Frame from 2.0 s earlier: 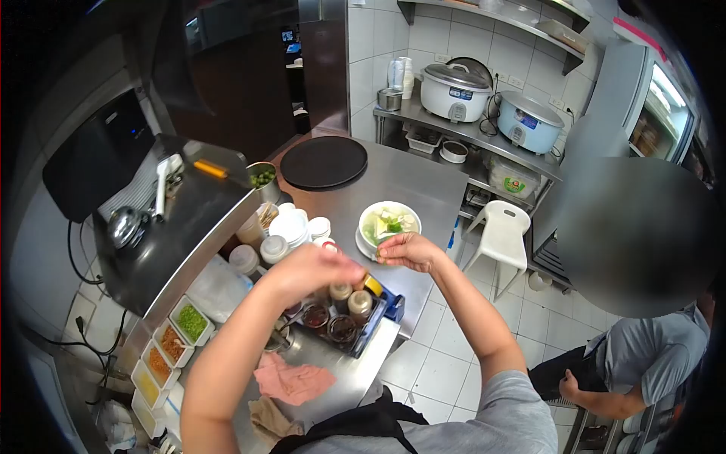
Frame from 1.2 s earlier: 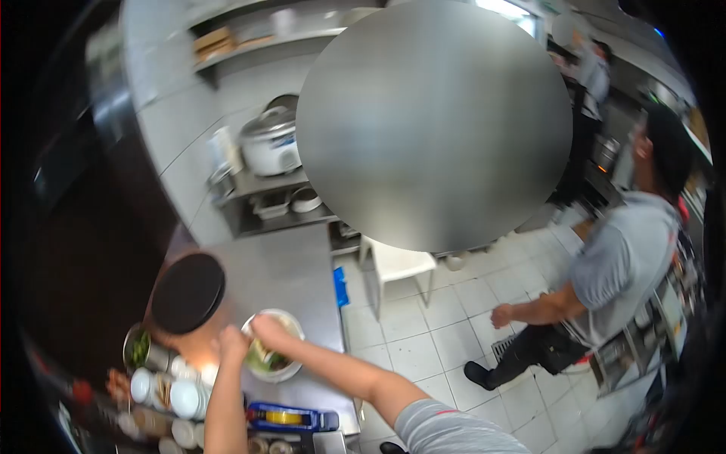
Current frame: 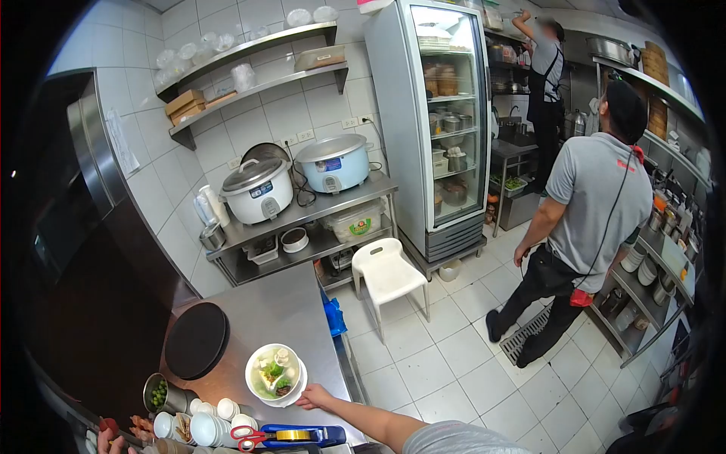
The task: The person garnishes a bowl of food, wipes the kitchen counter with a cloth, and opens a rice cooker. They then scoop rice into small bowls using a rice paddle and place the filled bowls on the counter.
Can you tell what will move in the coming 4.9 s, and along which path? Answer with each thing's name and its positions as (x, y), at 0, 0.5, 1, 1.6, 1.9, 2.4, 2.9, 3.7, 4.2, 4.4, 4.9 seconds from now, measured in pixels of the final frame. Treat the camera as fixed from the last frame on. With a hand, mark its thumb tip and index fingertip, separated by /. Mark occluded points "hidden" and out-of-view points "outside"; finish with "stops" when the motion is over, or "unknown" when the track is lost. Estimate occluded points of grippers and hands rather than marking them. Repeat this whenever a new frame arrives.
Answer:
white bowl of soup on a saucer: (275, 373) (265, 365) (250, 351) stops
cream round plastic container: hidden hidden hidden hidden hidden (364, 419) (364, 419) (364, 419) (356, 416) (385, 390) (363, 398)
left hand: (130, 449)/(121, 438) outside/(126, 442) (135, 449)/(124, 440) outside/(126, 448) outside unknown
right hand: (300, 394)/(297, 394) (289, 382)/(287, 387) (273, 370)/(271, 372) (311, 391)/(309, 389) (363, 416)/(360, 415) outside outside (466, 450)/(467, 449) (368, 415)/(369, 410) (400, 387)/(398, 386) (369, 401)/(372, 400)

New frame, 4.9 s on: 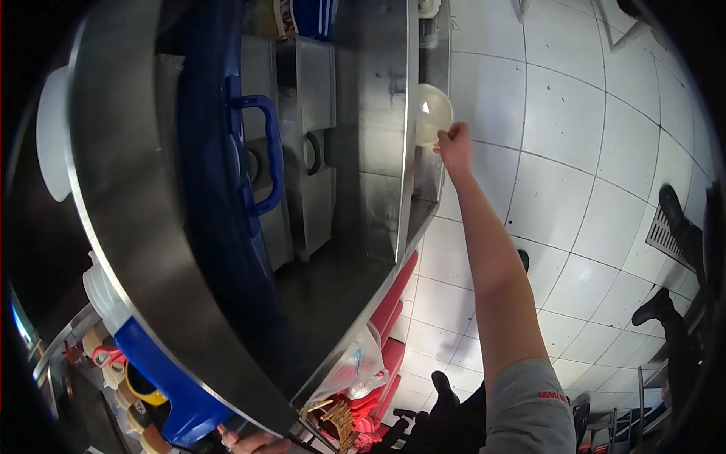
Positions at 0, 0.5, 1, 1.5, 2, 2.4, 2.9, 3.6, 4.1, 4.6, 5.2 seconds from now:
cream round plastic container: (431, 115) (426, 120) (420, 128) (420, 128) (420, 128) (420, 128) (420, 128) (420, 128) hidden hidden hidden
translucent storage box with dark green handle: (312, 151) (312, 151) (310, 185) (319, 179) (327, 170) (329, 158) (329, 158) (329, 158) (329, 158) (329, 158) hidden
left hand: (279, 443)/(280, 436) (284, 450)/(288, 444) (268, 443)/(278, 442) (260, 443)/(265, 445) (275, 448)/(281, 447) (271, 443)/(281, 447) (274, 445)/(287, 443) (272, 444)/(287, 442) (272, 442)/(287, 441) (274, 444)/(283, 444) (273, 442)/(279, 447)
right hand: (440, 132)/(448, 129) (337, 237)/(326, 216) (319, 248)/(302, 229) (332, 247)/(313, 225) (338, 258)/(332, 233) (291, 283)/(298, 276) (286, 266)/(287, 258) (301, 290)/(312, 258) (308, 280)/(311, 251) (298, 280)/(302, 257) (308, 277)/(315, 266)

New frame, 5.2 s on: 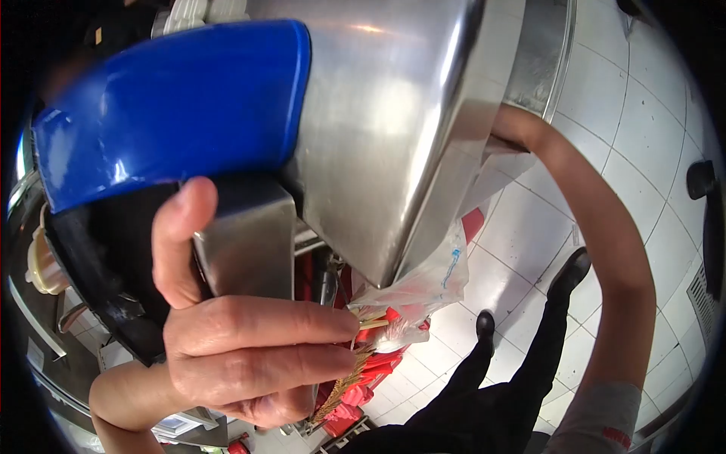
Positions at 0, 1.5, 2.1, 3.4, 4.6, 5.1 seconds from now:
left hand: (294, 344)/(309, 361) (266, 406)/(271, 399) (269, 400)/(274, 399) (227, 439)/(221, 443) (179, 370)/(189, 377) (78, 406)/(80, 401)
right hand: (444, 107)/(439, 118) (437, 74)/(442, 87) (464, 101)/(474, 116) unknown

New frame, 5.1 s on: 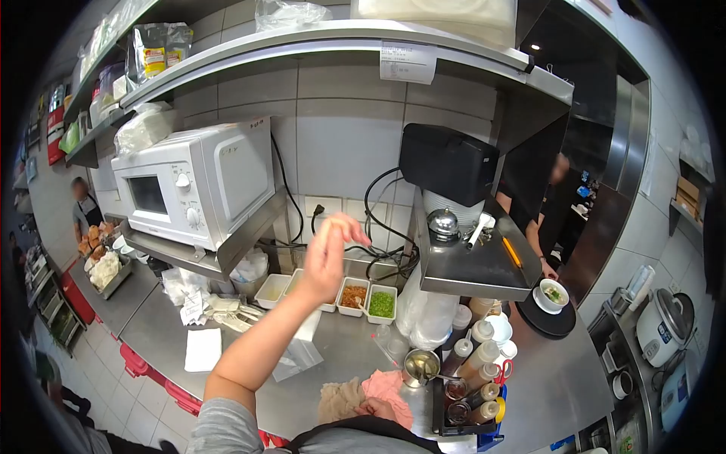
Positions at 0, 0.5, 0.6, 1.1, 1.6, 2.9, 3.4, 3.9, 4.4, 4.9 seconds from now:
brown cloth: (341, 400) (343, 403) (343, 403) (340, 405) (338, 406) (329, 399) (330, 346) (375, 374) (416, 393) (417, 400)
stack of white napkins: (203, 350) (203, 350) (203, 350) (203, 350) (203, 350) (285, 335) (284, 334) (286, 339) stops
left hand: (342, 228)/(348, 241) (333, 408)/(336, 395) (334, 409)/(332, 400) (325, 407)/(325, 402) (290, 379)/(286, 377) (284, 340)/(272, 317) (293, 358)/(294, 339) (330, 380)/(338, 368) (329, 397)/(337, 393) outside
right hand: (357, 410)/(362, 409) (359, 406)/(359, 401) (357, 406)/(358, 399) (351, 408)/(358, 407) (351, 408)/(362, 414) (326, 409)/(331, 395) (331, 364)/(325, 351) (365, 395)/(369, 381) (395, 403)/(413, 393) outside

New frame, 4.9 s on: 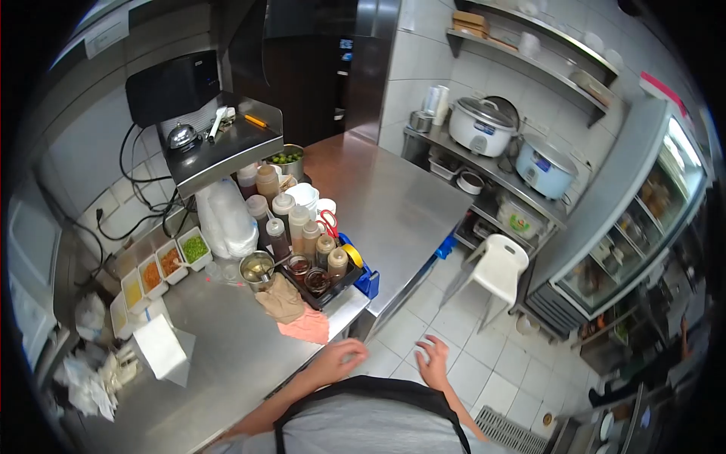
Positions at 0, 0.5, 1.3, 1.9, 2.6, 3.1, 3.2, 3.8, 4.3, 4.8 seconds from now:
small white bowl: (303, 195) (303, 195) (306, 193) (380, 173) (388, 195) stops
small white bowl: hidden hidden hidden (300, 206) (300, 206) (298, 208) (306, 199) (392, 175) (380, 194) (376, 184)
left hand: (365, 357)/(365, 355) (397, 207)/(391, 197) (309, 199)/(299, 198) (386, 185)/(379, 185) (327, 194)/(315, 186) (310, 192)/(308, 194) (318, 181)/(317, 183) (402, 182)/(400, 182) (383, 186)/(380, 180) (375, 169)/(371, 170)
right hand: (418, 354)/(418, 346) (486, 356)/(484, 350) (472, 262)/(467, 259) (460, 230)/(456, 229) (432, 234)/(430, 235) (450, 241)/(448, 241) (461, 247)/(460, 248) (483, 252)/(480, 252) (503, 248)/(501, 250) (495, 259)/(493, 261)

